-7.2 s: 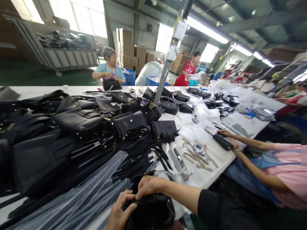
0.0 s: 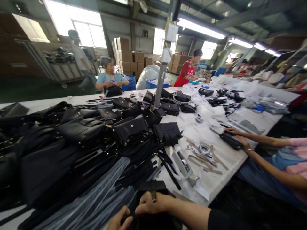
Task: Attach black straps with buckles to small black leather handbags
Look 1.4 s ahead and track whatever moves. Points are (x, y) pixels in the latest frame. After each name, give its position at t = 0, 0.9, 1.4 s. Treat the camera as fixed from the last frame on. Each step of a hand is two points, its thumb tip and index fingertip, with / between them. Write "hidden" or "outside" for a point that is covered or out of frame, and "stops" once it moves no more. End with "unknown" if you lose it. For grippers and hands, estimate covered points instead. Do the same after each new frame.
small black leather handbag: (153, 208) (150, 214) (152, 214)
black leather strap: hidden (160, 193) (162, 202)
left hand: (132, 215)/(129, 219) (128, 209)/(128, 207) (137, 216)/(136, 216)
right hand: (138, 214)/(143, 215) (140, 189)/(146, 196) (137, 209)/(143, 213)

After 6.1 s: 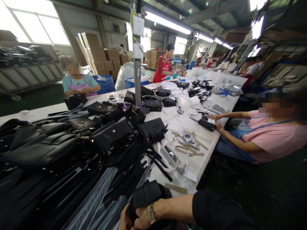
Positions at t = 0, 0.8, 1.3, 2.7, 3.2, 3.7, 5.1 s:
small black leather handbag: hidden (152, 213) (152, 216) (152, 214) (156, 208) (157, 207) outside
black leather strap: hidden hidden hidden (170, 192) (174, 202) (181, 209) (95, 158)

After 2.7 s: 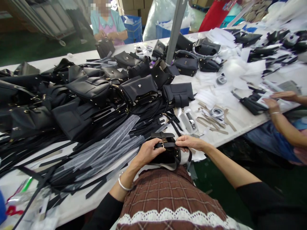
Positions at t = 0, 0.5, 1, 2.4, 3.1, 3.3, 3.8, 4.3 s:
small black leather handbag: (164, 152) (168, 150) (169, 150) (152, 164) stops
black leather strap: (182, 146) (184, 153) (188, 159) (127, 91) (142, 128) (148, 131) (163, 128) (169, 138)
clear plastic strap sleeve: (193, 171) (193, 171) hidden (15, 20) (101, 104) (113, 109) (133, 100) (154, 123)
left hand: (164, 148)/(163, 145) (162, 146)/(162, 141) (161, 149)/(161, 144) (105, 80)/(127, 81) (110, 104)/(123, 99) (120, 100)/(132, 99) (160, 121)/(165, 120) (165, 130)/(168, 129)
right hand: (177, 143)/(179, 149) (197, 144)/(200, 152) unknown

